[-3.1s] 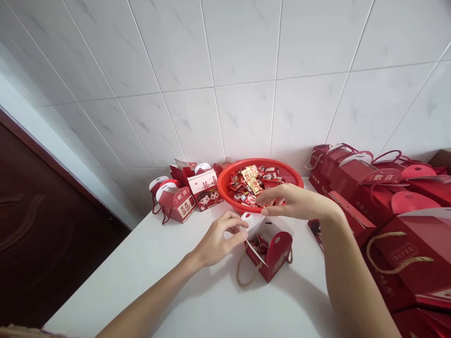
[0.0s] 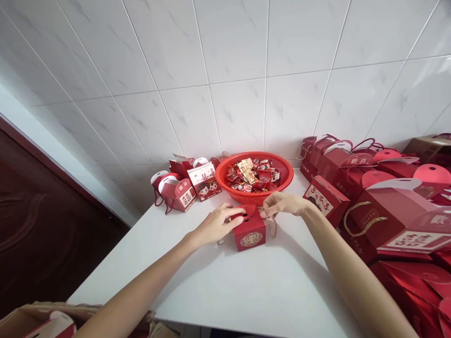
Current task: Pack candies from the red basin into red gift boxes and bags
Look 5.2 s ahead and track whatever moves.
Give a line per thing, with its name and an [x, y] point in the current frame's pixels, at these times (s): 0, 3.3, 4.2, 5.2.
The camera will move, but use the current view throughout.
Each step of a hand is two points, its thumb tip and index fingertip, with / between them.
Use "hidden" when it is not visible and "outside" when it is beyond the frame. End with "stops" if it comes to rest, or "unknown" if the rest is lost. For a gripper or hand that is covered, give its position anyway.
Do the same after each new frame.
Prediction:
small red gift box with white label and dark red cord handles: [180, 194] [180, 196] [245, 234] [248, 229]
left hand: [242, 218]/[246, 213] [175, 189]/[180, 186] [232, 220]/[226, 229] [256, 236]/[247, 209]
right hand: [259, 218]/[269, 216] [218, 254]/[226, 258] [262, 199]/[250, 203] [263, 220]/[269, 211]

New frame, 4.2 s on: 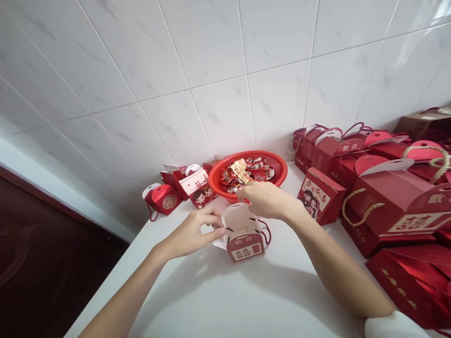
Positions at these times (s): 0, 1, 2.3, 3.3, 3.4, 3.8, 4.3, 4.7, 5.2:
handful of assorted wrapped candies: hidden hidden hidden [245, 173] [243, 171] [244, 166] [250, 164] [249, 166] [249, 168]
left hand: [226, 228]/[222, 237] [255, 240]/[244, 212] [241, 197]/[241, 185] [244, 172]/[239, 177] [241, 169]/[241, 173] [237, 170]/[242, 165] [237, 187]/[239, 187] [239, 194]/[245, 186] [240, 195]/[245, 192]
right hand: [256, 201]/[245, 207] [260, 223]/[266, 212] [253, 162]/[254, 164] [246, 181]/[248, 179] [245, 180]/[247, 178] [246, 170]/[246, 159] [251, 158]/[254, 159] [249, 158]/[251, 161] [248, 162]/[251, 162]

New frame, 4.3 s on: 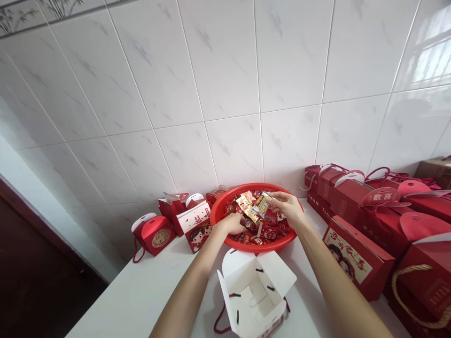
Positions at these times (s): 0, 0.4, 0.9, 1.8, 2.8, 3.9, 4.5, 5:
handful of assorted wrapped candies: [263, 204] [263, 207] [262, 210] [271, 209] [258, 209] [268, 203] stops
left hand: [245, 229]/[247, 229] [247, 239]/[253, 228] [248, 241]/[254, 236] [250, 227]/[254, 227] [251, 211]/[253, 207] [249, 208]/[252, 204] [245, 209]/[250, 203] [246, 214]/[252, 209]
right hand: [265, 199]/[267, 197] [264, 199]/[264, 200] [262, 204]/[264, 202] [266, 198]/[269, 199] [255, 213]/[256, 208] [261, 203]/[267, 205] stops

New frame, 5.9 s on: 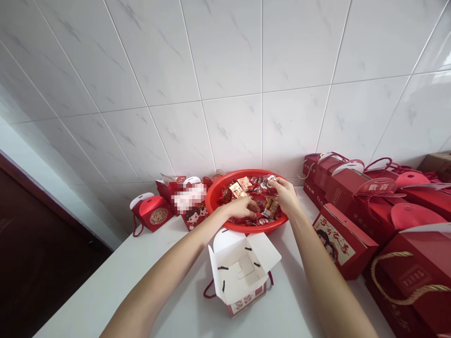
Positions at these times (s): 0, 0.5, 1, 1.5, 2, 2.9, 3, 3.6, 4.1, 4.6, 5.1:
left hand: [255, 215]/[261, 213] [247, 185]/[253, 185] [256, 195]/[260, 196] [246, 211]/[257, 202] [252, 227]/[263, 221] [252, 207]/[257, 197] [254, 207]/[257, 200] [254, 213]/[257, 214] [247, 226]/[257, 215] [247, 204]/[255, 189] [252, 193]/[254, 178]

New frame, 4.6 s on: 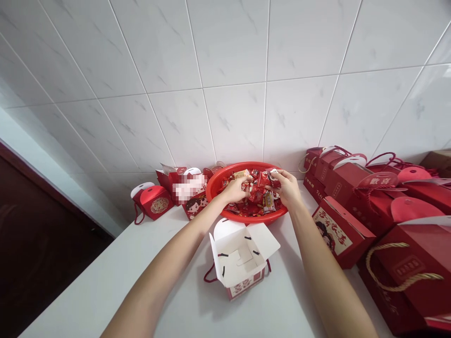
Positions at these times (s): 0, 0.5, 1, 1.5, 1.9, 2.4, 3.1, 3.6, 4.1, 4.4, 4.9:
small red gift box with white label and dark red cord handles: [240, 261] [240, 261] [240, 261] [240, 261] [240, 261] [239, 267] [240, 265] [226, 283] [221, 284] [227, 290] [231, 279]
handful of assorted wrapped candies: [273, 176] [272, 177] [270, 175] [267, 168] [252, 180] [234, 221] [234, 271] hidden hidden hidden hidden
red and white wrapped candies: [247, 186] [247, 179] [245, 180] [230, 221] [225, 267] [225, 267] [225, 267] hidden hidden hidden hidden
left hand: [248, 196]/[255, 182] [253, 185]/[255, 170] [254, 185]/[255, 176] [235, 214]/[241, 215] [226, 243]/[248, 226] [213, 246]/[224, 227] [211, 263]/[225, 227] [221, 261]/[223, 237] [212, 254]/[211, 242] [215, 282]/[212, 262] [220, 280]/[218, 260]
right hand: [269, 172]/[273, 173] [267, 174]/[269, 174] [267, 173]/[268, 174] [264, 166]/[264, 167] [246, 182]/[249, 182] [235, 226]/[233, 231] [260, 227]/[273, 231] [237, 275]/[235, 263] [224, 311]/[226, 285] [229, 283]/[243, 260] [228, 279]/[227, 254]

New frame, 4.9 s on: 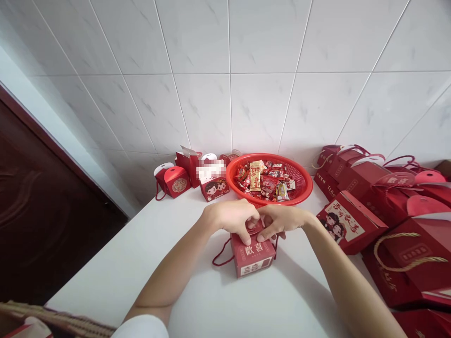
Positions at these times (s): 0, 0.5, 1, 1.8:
small red gift box with white label and dark red cord handles: [253, 250] [260, 245] [276, 246] [281, 247]
left hand: [248, 247]/[246, 232] [256, 241]/[258, 230] [261, 239]/[282, 225] [275, 212]/[284, 192]
right hand: [256, 247]/[250, 229] [283, 220]/[281, 213] [280, 219]/[280, 219] [284, 221]/[285, 220]

